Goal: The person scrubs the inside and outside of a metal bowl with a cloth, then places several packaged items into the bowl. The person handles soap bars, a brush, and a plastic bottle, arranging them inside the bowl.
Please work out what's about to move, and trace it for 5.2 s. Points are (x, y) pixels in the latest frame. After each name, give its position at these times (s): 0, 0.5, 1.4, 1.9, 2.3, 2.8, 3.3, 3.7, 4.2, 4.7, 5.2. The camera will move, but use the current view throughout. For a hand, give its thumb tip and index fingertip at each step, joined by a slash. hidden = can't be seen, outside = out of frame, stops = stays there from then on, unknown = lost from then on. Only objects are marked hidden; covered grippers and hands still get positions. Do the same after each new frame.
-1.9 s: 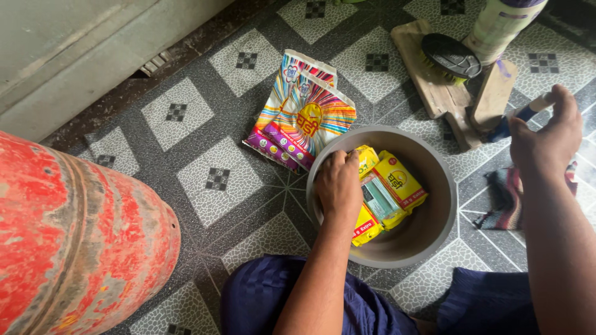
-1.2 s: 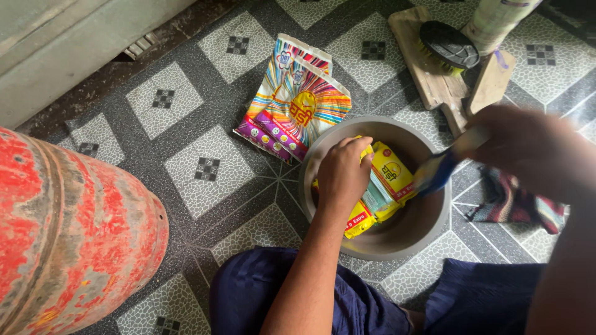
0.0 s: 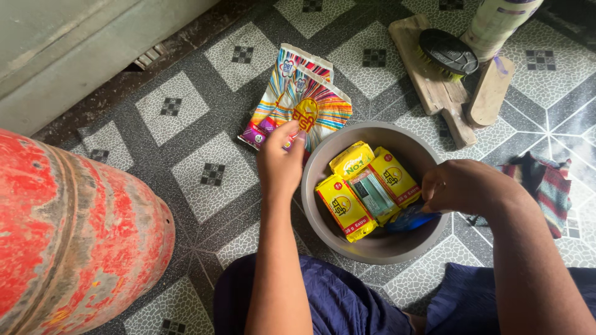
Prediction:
colorful detergent packet: (308, 112) (304, 115) (302, 114) (301, 117) (295, 118) (310, 99) (382, 133) (379, 134) (380, 127) (381, 146) (392, 171)
left hand: (302, 137)/(295, 124) (290, 145)/(278, 141) (294, 150)/(287, 158) (290, 149)/(287, 149) (270, 139)/(277, 139) (295, 147)/(305, 135) (335, 180)/(316, 163) (341, 149)/(318, 129) (332, 139)/(344, 119) (343, 156)/(344, 130) (361, 150)/(355, 128)
right hand: (430, 211)/(425, 198) (432, 220)/(417, 209) (384, 199)/(397, 176) (384, 199)/(395, 174) (382, 199)/(391, 173) (361, 161)/(367, 127) (407, 141)/(390, 139) (417, 128)/(416, 107) (427, 122)/(426, 95) (433, 142)/(429, 128) (430, 167)/(428, 166)

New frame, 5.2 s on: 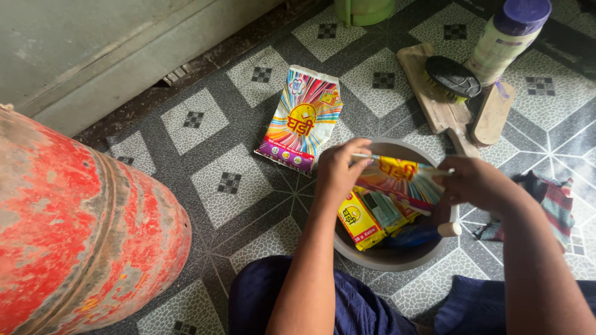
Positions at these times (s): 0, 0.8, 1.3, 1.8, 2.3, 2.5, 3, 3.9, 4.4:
colorful detergent packet: (399, 181) (406, 184) (401, 177) (404, 179) (403, 180) (405, 180) (403, 179) (421, 208) (421, 208)
colorful detergent packet: (301, 119) (301, 119) (299, 109) (296, 117) (291, 119) (291, 111) (293, 121) (395, 173) (402, 145)
left hand: (370, 160)/(364, 141) (339, 137)/(333, 129) (276, 119)/(261, 108) (274, 120)/(277, 126) (260, 111)/(266, 113) (257, 114)/(262, 113) (258, 124)/(265, 121) (334, 160)/(335, 168) (344, 160)/(347, 162)
right hand: (435, 178)/(433, 178) (434, 168)/(449, 167) (422, 164)/(429, 158) (422, 165)/(425, 157) (417, 166)/(421, 160) (417, 167)/(421, 160) (411, 170)/(417, 162) (429, 144)/(422, 144) (439, 134)/(446, 133)

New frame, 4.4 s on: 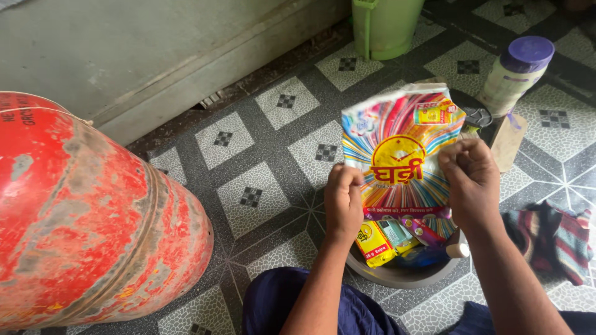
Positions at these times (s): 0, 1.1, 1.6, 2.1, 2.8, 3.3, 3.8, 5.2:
colorful detergent packet: (399, 158) (401, 174) (389, 184) (389, 185) (397, 179) (392, 154) stops
wooden scrub brush: (508, 140) (508, 140) (508, 140) (508, 140) (508, 140) (509, 135) (505, 149) (361, 199)
left hand: (357, 176)/(359, 177) (356, 176)/(352, 168) (378, 218)/(372, 189) (377, 209)/(366, 198) (382, 201)/(356, 183) (367, 207)/(351, 189) (351, 202)/(339, 198) (341, 175)/(333, 168)
right hand: (443, 155)/(450, 155) (449, 164)/(448, 155) (425, 157)/(426, 154) (408, 178)/(421, 137) (429, 170)/(454, 141) (489, 165)/(496, 151) (525, 152)/(517, 141) (363, 229)/(367, 192)

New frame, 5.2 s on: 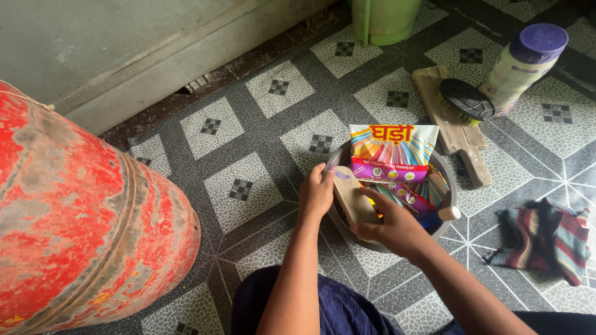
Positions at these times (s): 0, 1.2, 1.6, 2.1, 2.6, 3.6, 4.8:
black oval scrub brush: (467, 100) (467, 100) (467, 100) (461, 99) (455, 95) (456, 119) (375, 179)
left hand: (331, 171)/(323, 163) (356, 184)/(317, 157) (356, 183)/(319, 155) (355, 181)/(321, 156) stops
right hand: (355, 230)/(359, 190) (349, 229)/(362, 188) (459, 120)/(459, 118) (486, 117)/(487, 122) (455, 110)/(486, 100) (451, 145)/(466, 113) (372, 211)/(383, 174)

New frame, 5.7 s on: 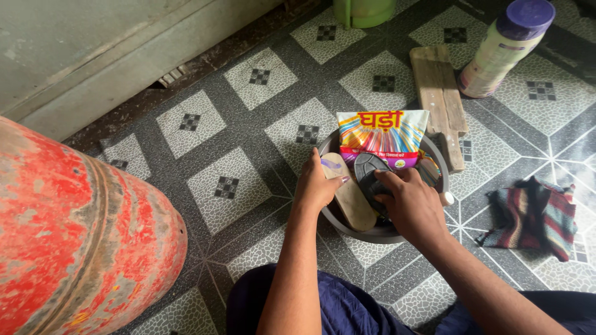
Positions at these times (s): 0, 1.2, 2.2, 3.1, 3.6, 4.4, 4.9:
colorful detergent packet: (382, 138) (382, 138) (382, 138) (382, 138) (382, 138) (391, 143) (405, 156)
wooden scrub brush: (350, 195) (366, 197) stops
black oval scrub brush: (372, 180) (386, 192) stops
wooden washing paddle: (440, 100) (447, 98) (449, 114) (450, 53) (441, 54) (434, 83) (402, 114)
left hand: (346, 179)/(314, 143) (345, 174)/(331, 141) (331, 170)/(312, 149) (329, 160)/(315, 141) (354, 150)/(337, 124) (365, 139)/(363, 118) (372, 156)/(380, 152)
right hand: (378, 198)/(379, 173) (449, 177)/(448, 157) (448, 184)/(458, 183) (482, 141)/(478, 124) (453, 138)/(452, 124) (479, 140)/(500, 139) (459, 147)/(473, 132)

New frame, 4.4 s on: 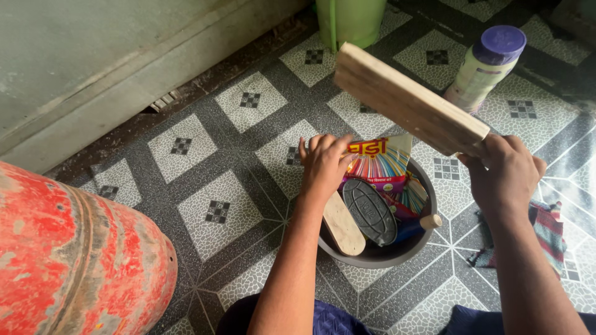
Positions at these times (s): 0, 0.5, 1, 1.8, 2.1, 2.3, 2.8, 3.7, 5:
colorful detergent packet: (377, 163) (390, 176) (388, 177) (390, 179) (394, 176) (381, 172) (389, 166) (406, 191) (390, 166)
wooden washing paddle: (414, 104) (384, 135) (378, 141) (384, 131) (386, 130) (386, 132) (392, 131) (376, 146) (370, 133)
left hand: (352, 159)/(349, 138) (358, 177)/(365, 172) (359, 171)/(363, 163) (368, 169)/(366, 160) (376, 167)/(348, 134) (397, 175)/(339, 159) (410, 179)/(365, 141) (390, 178)/(392, 177) (408, 180)/(353, 137)
right hand: (461, 158)/(481, 156) (443, 165)/(455, 151) (435, 176)/(441, 161) (428, 192)/(441, 178) (430, 195)/(443, 180) (426, 187)/(446, 162) (428, 181)/(447, 137) (438, 183)/(426, 148) (406, 178)/(415, 148)

